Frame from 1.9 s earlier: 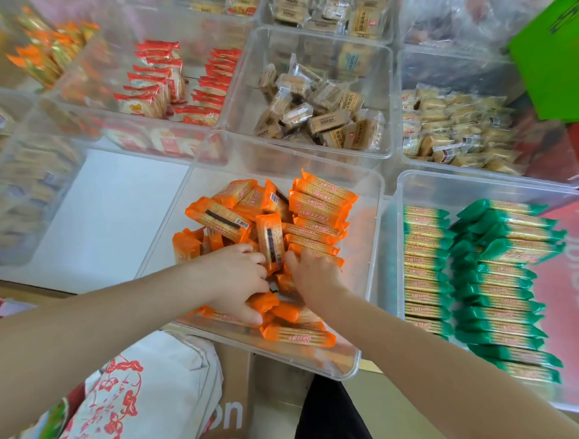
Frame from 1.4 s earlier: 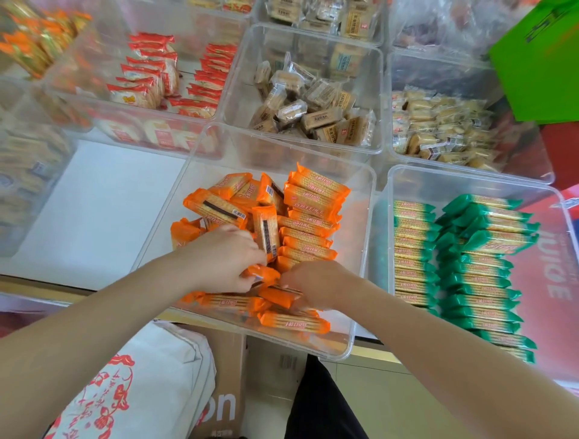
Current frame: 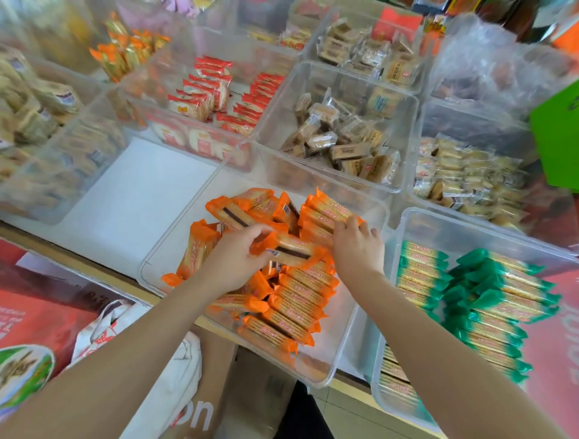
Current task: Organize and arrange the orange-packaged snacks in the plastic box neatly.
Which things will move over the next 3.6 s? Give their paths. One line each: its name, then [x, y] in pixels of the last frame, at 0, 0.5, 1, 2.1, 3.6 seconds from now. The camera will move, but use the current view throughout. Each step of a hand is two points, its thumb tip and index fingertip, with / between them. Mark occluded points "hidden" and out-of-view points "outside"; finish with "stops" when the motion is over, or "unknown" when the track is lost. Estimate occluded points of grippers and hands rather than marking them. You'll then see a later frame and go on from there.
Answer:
orange cracker packet: [288, 249] [318, 245] [324, 249] [332, 253] [332, 253]
orange cracker packet: hidden [224, 265] [224, 265] [248, 257] [350, 253]
left hand: [275, 246]/[278, 228] [305, 239]/[302, 205] [321, 250]/[307, 209] [241, 260]/[235, 247] [318, 253]/[313, 229]
right hand: [343, 241]/[340, 228] [359, 238]/[338, 227] [339, 253]/[341, 229] [267, 266]/[264, 253] [357, 250]/[358, 240]

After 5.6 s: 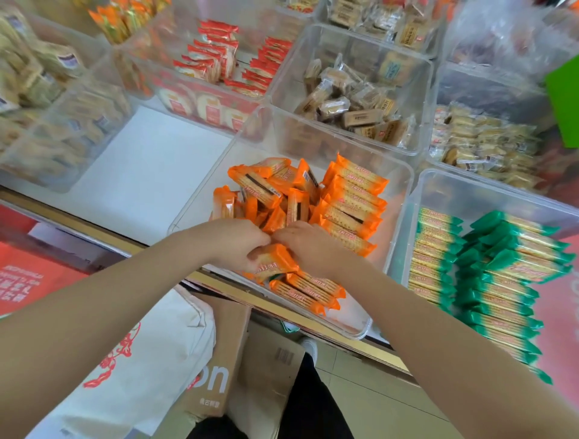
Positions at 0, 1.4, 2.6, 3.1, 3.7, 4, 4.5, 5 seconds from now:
orange cracker packet: [271, 262] [321, 264] hidden hidden hidden hidden hidden hidden
orange cracker packet: [223, 205] [223, 205] [226, 234] [256, 247] [316, 249] hidden hidden hidden
orange cracker packet: [255, 186] [255, 186] [253, 185] [305, 187] [323, 274] [314, 260] [315, 293] [315, 293]
left hand: [263, 262]/[256, 260] [292, 264]/[285, 243] [225, 238]/[222, 222] [258, 245]/[255, 235] [301, 249]/[311, 243] [291, 232]/[305, 227] [243, 275]/[264, 264] [270, 268]/[297, 251]
right hand: [287, 244]/[264, 236] [332, 241]/[325, 221] [259, 214]/[264, 177] [315, 200]/[310, 182] [333, 280]/[336, 264] [337, 297]/[331, 268] [315, 277]/[317, 259] [335, 246]/[330, 247]

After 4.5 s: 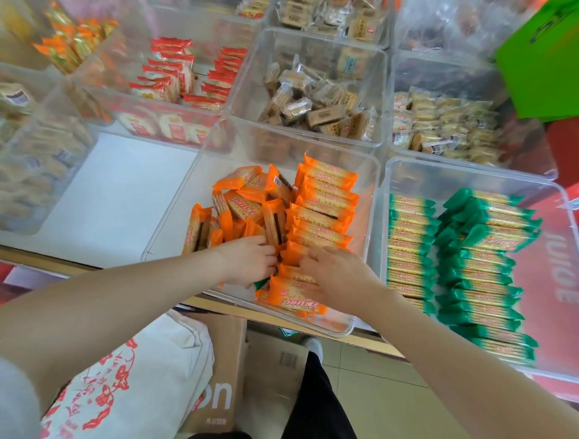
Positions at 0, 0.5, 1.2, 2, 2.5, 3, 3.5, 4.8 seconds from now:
green-ended cracker packet: [262, 281] [261, 270] [365, 211] [413, 196] [421, 198] stops
orange cracker packet: hidden hidden hidden hidden [248, 238] [249, 238] [225, 242] [298, 244]
orange cracker packet: [274, 222] [274, 222] [274, 222] [274, 222] [274, 222] [270, 228] [272, 223] [282, 238]
left hand: [228, 290]/[249, 275] [254, 279]/[279, 257] [374, 196]/[365, 200] [356, 187]/[367, 187] [234, 280]/[233, 244] [259, 246]/[261, 211] [216, 238]/[210, 226] [294, 246]/[283, 222]
right hand: [297, 282]/[298, 262] [311, 248]/[307, 249] [378, 223]/[380, 203] [428, 200]/[429, 182] [293, 207]/[290, 206] [277, 205]/[267, 186] [266, 212]/[273, 201] [294, 219]/[298, 208]

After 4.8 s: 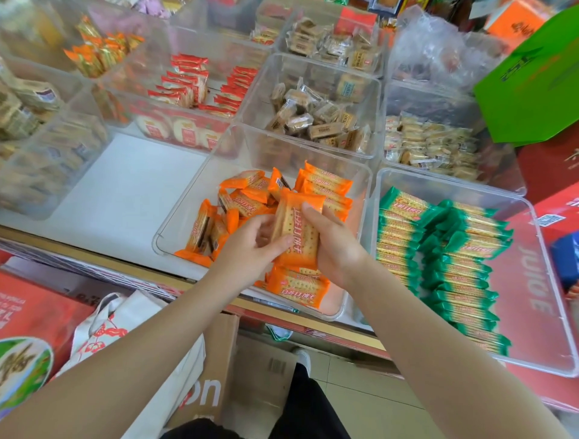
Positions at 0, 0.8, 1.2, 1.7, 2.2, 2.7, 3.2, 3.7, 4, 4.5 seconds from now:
orange cracker packet: [299, 230] [345, 228] [295, 252] [288, 272] [295, 282] [313, 286] stops
orange cracker packet: [279, 184] [279, 184] [279, 184] [279, 184] [279, 184] [276, 191] [287, 194] [303, 187] [259, 210] [229, 210]
orange cracker packet: [242, 179] [242, 179] [242, 179] [242, 179] [242, 179] [242, 179] [249, 187] [255, 192] [253, 184] [227, 190]
left hand: [294, 232]/[286, 211] [294, 277]/[300, 245] [296, 270]/[299, 244] [280, 260]/[272, 260] [276, 282]/[272, 265] [277, 233]/[272, 225] [262, 200]/[247, 183] [259, 187]/[242, 181] [242, 167]/[257, 182] [229, 184]/[216, 173]
right hand: [296, 209]/[298, 204] [337, 215]/[345, 201] [288, 269]/[291, 234] [278, 285]/[281, 260] [278, 262]/[269, 244] [283, 195]/[276, 187] [291, 186]/[283, 177] [300, 188]/[301, 173] [270, 207]/[260, 189] [276, 199]/[254, 200]

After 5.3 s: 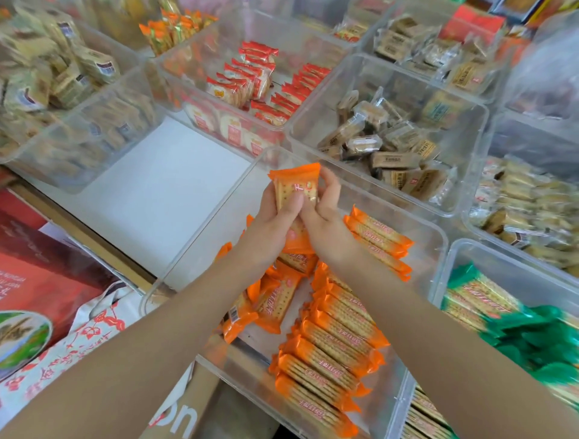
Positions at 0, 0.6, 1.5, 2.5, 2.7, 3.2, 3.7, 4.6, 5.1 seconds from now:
orange cracker packet: [297, 217] [328, 195] [295, 213] [307, 213] stops
orange cracker packet: [296, 201] [319, 201] [290, 222] [291, 230] stops
orange cracker packet: [303, 208] [322, 199] [293, 218] [304, 222] stops
orange cracker packet: [297, 262] [304, 253] [288, 243] [275, 239] [279, 240] [281, 232] hidden hidden hidden
orange cracker packet: [253, 277] [253, 277] [253, 277] [254, 271] [256, 268] [270, 256] [286, 253] [279, 262] [283, 260]
orange cracker packet: hidden hidden [244, 287] [246, 289] [245, 287] [270, 271] [278, 265] [276, 272] [281, 278]
left hand: [303, 185]/[297, 177] [305, 246]/[311, 221] [276, 234]/[281, 226] [252, 262]/[268, 250] [253, 255]/[273, 246] [257, 263]/[268, 240] [269, 253]/[288, 230] [254, 246]/[267, 231] [260, 259]/[264, 247]
right hand: [294, 191]/[313, 168] [313, 209]/[335, 152] [296, 229]/[300, 209] [295, 258]/[291, 247] [308, 247]/[297, 240] [303, 255]/[300, 249] [303, 227]/[305, 230] [308, 268]/[293, 254] [306, 257]/[304, 261]

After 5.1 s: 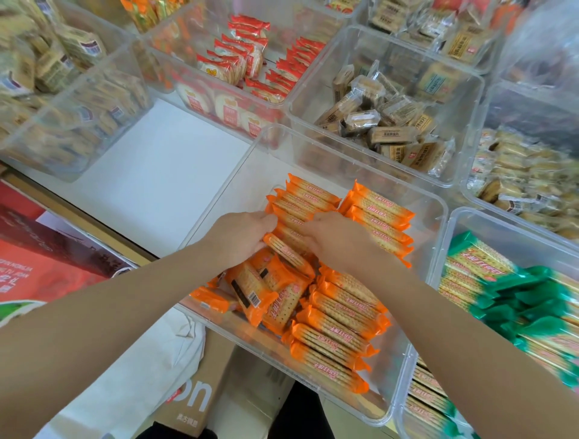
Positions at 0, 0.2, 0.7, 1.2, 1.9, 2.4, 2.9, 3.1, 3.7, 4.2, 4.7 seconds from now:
orange cracker packet: [289, 254] [290, 236] [288, 246] hidden hidden hidden hidden hidden hidden hidden hidden
orange cracker packet: [251, 291] [251, 291] [251, 291] [279, 259] [288, 234] hidden hidden hidden hidden hidden hidden
orange cracker packet: hidden hidden hidden [251, 292] [267, 263] [257, 254] [300, 202] [299, 218] [285, 239] [284, 234] [275, 238]
orange cracker packet: [284, 300] [284, 300] [284, 300] [284, 300] [284, 300] [284, 300] [284, 300] [284, 300] [290, 297] [277, 270] [258, 256]
orange cracker packet: hidden hidden hidden hidden hidden hidden [256, 295] [266, 303] [261, 306] [252, 306] [252, 306]
left hand: [267, 237]/[269, 225] [254, 228]/[262, 222] [279, 248]/[277, 240] [278, 245]/[274, 236] [275, 274]/[276, 248] [251, 243]/[262, 229] [273, 244]/[264, 237] [287, 291]/[285, 262] [303, 289]/[283, 281] [261, 282]/[279, 258] [250, 274]/[263, 249]
right hand: [312, 232]/[309, 237] [311, 210]/[303, 199] [290, 245]/[282, 235] [286, 254]/[280, 236] [298, 231]/[299, 215] [285, 236]/[295, 226] [302, 212]/[304, 191] [304, 222]/[302, 200] [292, 239]/[291, 224] [300, 237]/[297, 229] [282, 244]/[280, 240]

